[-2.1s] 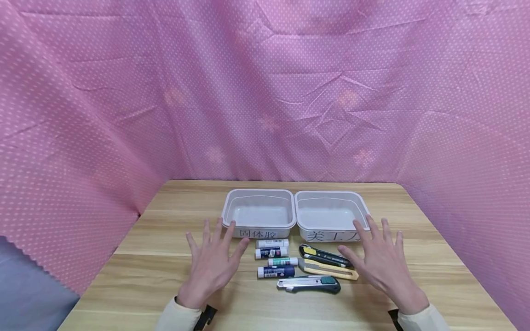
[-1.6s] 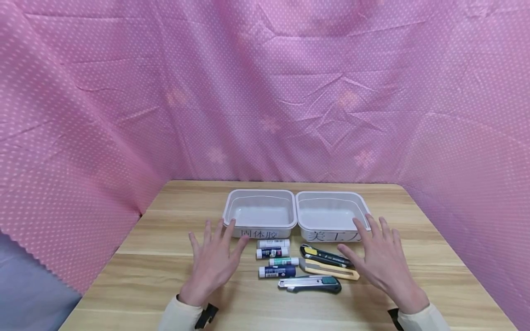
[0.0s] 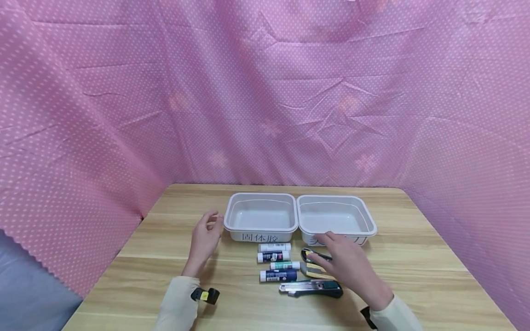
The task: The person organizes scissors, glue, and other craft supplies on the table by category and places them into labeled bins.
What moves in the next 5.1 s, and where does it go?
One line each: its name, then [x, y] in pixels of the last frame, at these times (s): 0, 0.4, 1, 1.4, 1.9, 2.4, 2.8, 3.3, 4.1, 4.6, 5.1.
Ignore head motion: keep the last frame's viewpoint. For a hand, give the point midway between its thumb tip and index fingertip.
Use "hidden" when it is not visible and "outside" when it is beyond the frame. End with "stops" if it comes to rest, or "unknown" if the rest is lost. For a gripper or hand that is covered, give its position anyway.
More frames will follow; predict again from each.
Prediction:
dark blue glue stick with blue base: [278, 276] [278, 276] [278, 276] [278, 276] [277, 276] [278, 276] [278, 277] [278, 277] [275, 269] [274, 252] [275, 237]
right hand: [306, 247] [291, 254] [283, 272] [283, 276] [282, 276] [282, 275] [281, 275] [280, 276] [278, 267] [276, 252] [277, 239]

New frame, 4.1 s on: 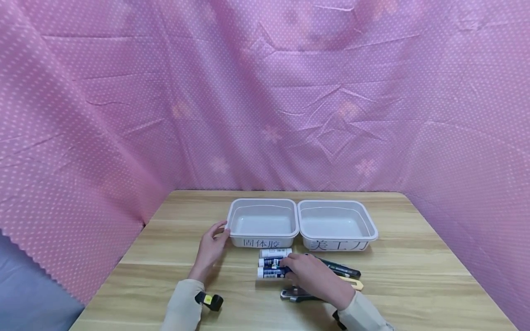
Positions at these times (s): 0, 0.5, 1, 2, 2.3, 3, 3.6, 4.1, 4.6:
dark blue glue stick with blue base: [276, 273] [274, 256] [275, 241] [281, 229] stops
right hand: [279, 271] [277, 256] [278, 243] [283, 232] [284, 231] [285, 229] stops

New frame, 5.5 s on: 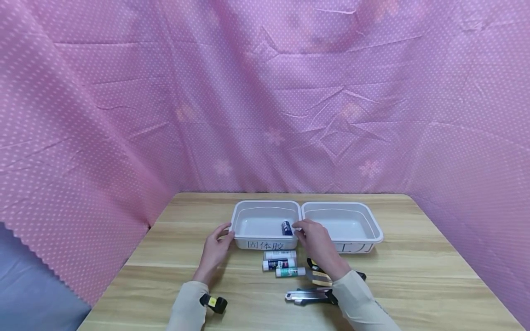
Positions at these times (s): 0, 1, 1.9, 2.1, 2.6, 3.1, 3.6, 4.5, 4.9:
right hand: [289, 231] [281, 237] [284, 261] [287, 264] [289, 269] [291, 272] [290, 275] [285, 273] [283, 268]

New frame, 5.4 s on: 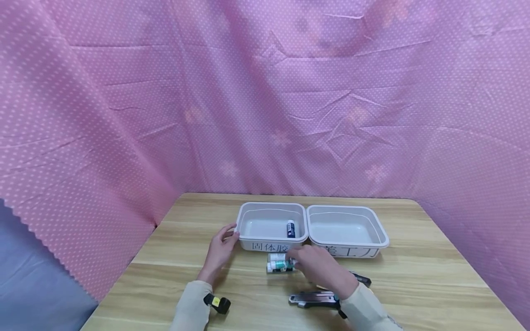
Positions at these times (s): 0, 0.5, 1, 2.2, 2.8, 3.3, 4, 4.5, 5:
green and white glue stick: [284, 264] [284, 253] [285, 241] [291, 235] [294, 231] [294, 233] [284, 231] stops
right hand: [286, 263] [286, 254] [287, 244] [294, 238] [296, 235] [296, 237] [296, 237] [287, 242] [285, 255]

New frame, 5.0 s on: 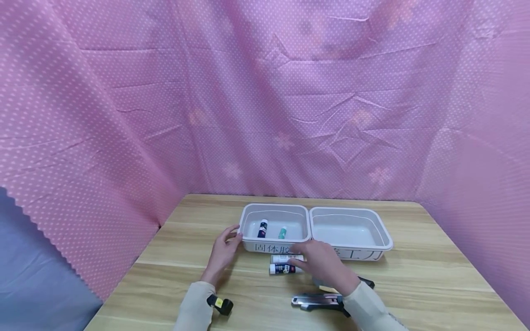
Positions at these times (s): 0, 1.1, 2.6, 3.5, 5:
dark blue glue stick with white ends: [285, 268] [294, 269] [281, 259] [291, 231] [297, 228]
right hand: [285, 257] [298, 269] [281, 261] [292, 236] [299, 233]

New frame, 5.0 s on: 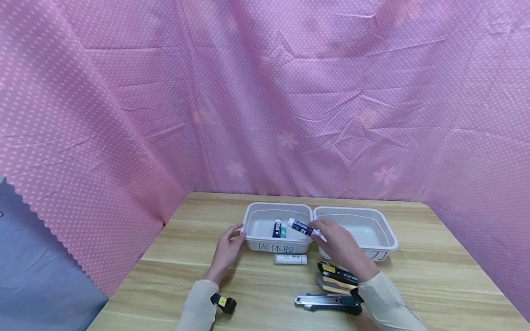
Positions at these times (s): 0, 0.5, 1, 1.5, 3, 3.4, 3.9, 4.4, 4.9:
white glue stick: [291, 259] [291, 259] [291, 259] [291, 259] [290, 261] [289, 268] [288, 277] [287, 275] [286, 261]
right hand: [305, 233] [305, 237] [305, 239] [305, 238] [294, 266] [290, 267] [288, 277] [287, 275] [285, 261]

